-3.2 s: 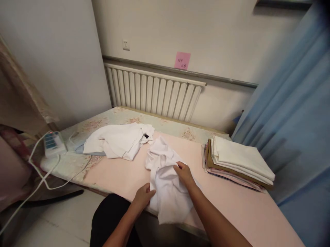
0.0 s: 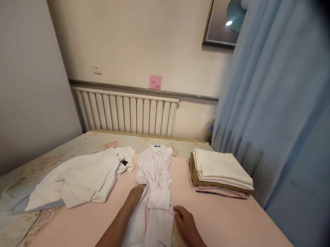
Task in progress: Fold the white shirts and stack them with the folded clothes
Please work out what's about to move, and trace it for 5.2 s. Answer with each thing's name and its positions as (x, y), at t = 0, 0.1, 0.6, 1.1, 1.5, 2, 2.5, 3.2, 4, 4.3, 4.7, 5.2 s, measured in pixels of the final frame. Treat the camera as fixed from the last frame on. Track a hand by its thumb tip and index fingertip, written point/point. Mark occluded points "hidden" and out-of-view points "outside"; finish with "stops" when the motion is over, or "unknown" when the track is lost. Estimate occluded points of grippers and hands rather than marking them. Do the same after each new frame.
white shirt with blue collar label: (156, 189) (157, 190) (157, 198) (158, 196) (159, 195) (160, 198) (165, 200) (168, 199) (167, 199) (167, 199) (167, 198) (157, 204)
right hand: (176, 214)/(172, 210) (178, 215)/(174, 215) (172, 225)/(170, 224) (171, 206)/(170, 210) (174, 209)/(174, 216) (175, 219)/(174, 225) unknown

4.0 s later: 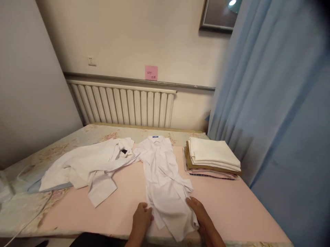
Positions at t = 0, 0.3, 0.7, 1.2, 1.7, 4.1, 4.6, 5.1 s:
white shirt with blue collar label: (162, 180) (162, 180) (162, 179) (153, 184) (153, 185) (157, 182) stops
left hand: (149, 208)/(148, 205) (154, 207)/(153, 206) (147, 205)/(148, 207) (102, 220)/(104, 213) (140, 204)/(140, 194) (145, 205)/(145, 202) stops
right hand: (187, 199)/(184, 199) (185, 200)/(184, 201) (186, 201)/(185, 201) (177, 218)/(177, 219) (190, 196)/(189, 186) (188, 195)/(188, 200) (191, 209)/(192, 210) (201, 227)/(197, 221)

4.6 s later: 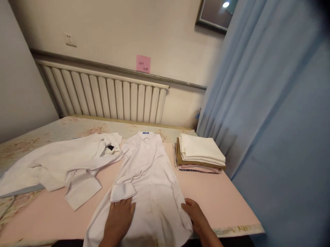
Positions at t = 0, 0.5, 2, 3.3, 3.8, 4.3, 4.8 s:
white shirt with blue collar label: (146, 180) (145, 181) (145, 182) (145, 183) (143, 178) (144, 177) (135, 171)
left hand: (133, 205)/(133, 199) (133, 205)/(132, 199) (92, 230)/(89, 223) (88, 232)/(92, 223) (110, 198)/(109, 195) (127, 183)/(128, 183) (112, 174)/(114, 175)
right hand: (180, 205)/(180, 205) (189, 221)/(185, 215) (187, 209)/(187, 215) (190, 203)/(186, 199) (167, 194)/(167, 182) (167, 194)/(166, 182) (157, 164)/(157, 166)

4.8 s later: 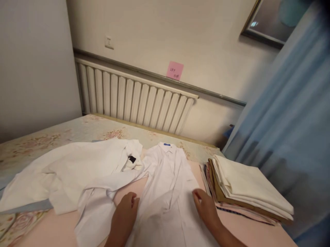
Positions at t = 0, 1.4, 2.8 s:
white shirt with blue collar label: (164, 199) (154, 198) (166, 206)
left hand: (137, 198)/(138, 200) (135, 197)/(136, 203) (168, 238)/(168, 231)
right hand: (194, 194)/(192, 196) (145, 147)/(144, 147) (193, 200)/(191, 191)

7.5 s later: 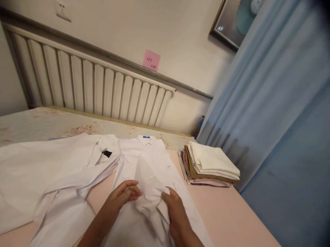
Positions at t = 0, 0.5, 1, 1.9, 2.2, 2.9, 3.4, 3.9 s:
white shirt with blue collar label: (147, 193) (150, 193) (150, 198) (148, 199) (146, 200) (145, 204) (147, 210) (145, 215)
left hand: (133, 186)/(138, 185) (140, 192)/(144, 191) (141, 192)/(145, 192) (140, 194)/(140, 192) (122, 189)/(122, 189) (111, 226)/(107, 230) outside outside
right hand: (160, 194)/(158, 188) (188, 218)/(185, 213) (194, 236)/(183, 220) (163, 212)/(158, 197) stops

